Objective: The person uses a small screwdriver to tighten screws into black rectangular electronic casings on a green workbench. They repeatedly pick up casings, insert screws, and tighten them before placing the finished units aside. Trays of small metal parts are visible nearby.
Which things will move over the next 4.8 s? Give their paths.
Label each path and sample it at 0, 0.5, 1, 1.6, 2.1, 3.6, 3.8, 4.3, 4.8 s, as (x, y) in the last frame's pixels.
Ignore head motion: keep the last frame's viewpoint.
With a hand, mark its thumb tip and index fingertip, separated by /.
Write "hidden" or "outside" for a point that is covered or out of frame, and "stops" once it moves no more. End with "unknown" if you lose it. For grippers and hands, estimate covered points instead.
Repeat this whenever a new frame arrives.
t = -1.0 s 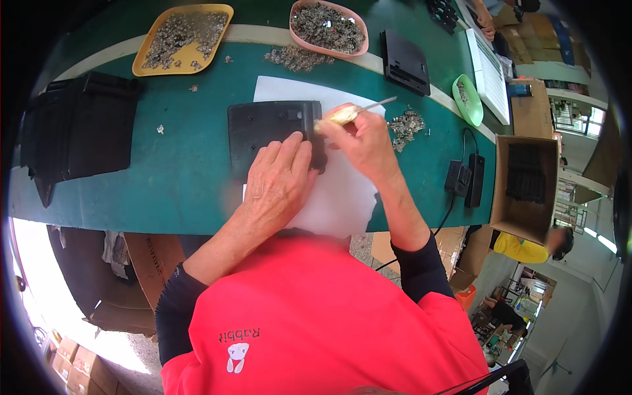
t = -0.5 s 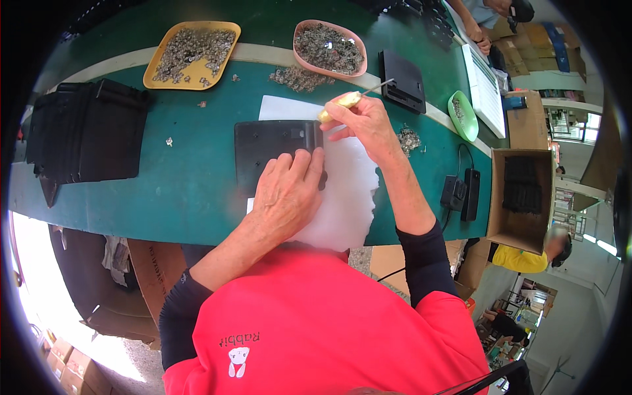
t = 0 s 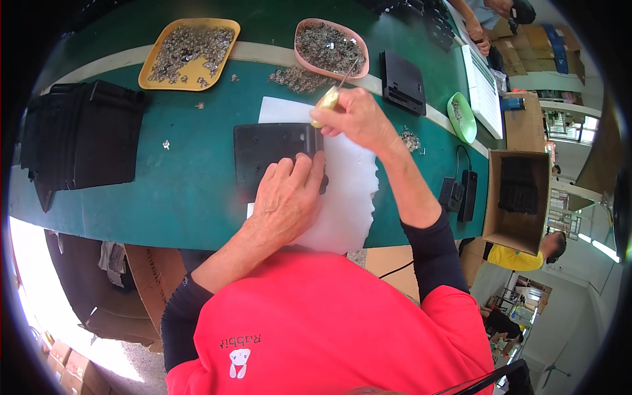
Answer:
small yellow-handled screwdriver: (335, 91) (317, 117) (366, 149) (319, 192) (312, 197) (360, 174) (400, 160) (390, 143) (410, 146)
black rectangular casing: (278, 158) (276, 158) (329, 141) (413, 88) (425, 103) (412, 83) stops
black rectangular casing: (109, 135) (109, 135) (109, 135) (109, 135) (109, 135) (109, 135) (114, 138) (139, 136) (152, 131)
left hand: (307, 190)/(319, 156) (303, 185)/(316, 162) (319, 174)/(345, 146) (387, 84)/(406, 88) (398, 117)/(416, 106) (102, 123)/(96, 113) (91, 129)/(83, 115) (119, 120)/(113, 92) (131, 94)/(137, 72)
right hand: (313, 115)/(321, 116) (308, 125)/(320, 119) (351, 140)/(348, 139) (312, 188)/(319, 186) (309, 187)/(315, 187) (343, 167)/(332, 169) (390, 154)/(376, 151) (388, 146)/(390, 142) (396, 143)/(397, 141)

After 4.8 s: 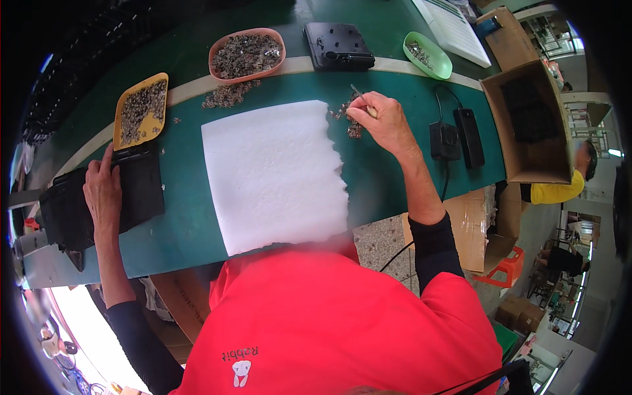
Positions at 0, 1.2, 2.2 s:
small yellow-handled screwdriver: (367, 106) (357, 133) (320, 138)
black rectangular casing: (133, 188) (265, 168) (262, 166)
left hand: (113, 166)/(110, 149) (280, 132)/(277, 130) (280, 159)/(275, 144)
right hand: (350, 109)/(353, 107) (330, 144)/(331, 143) (300, 153)/(304, 157)

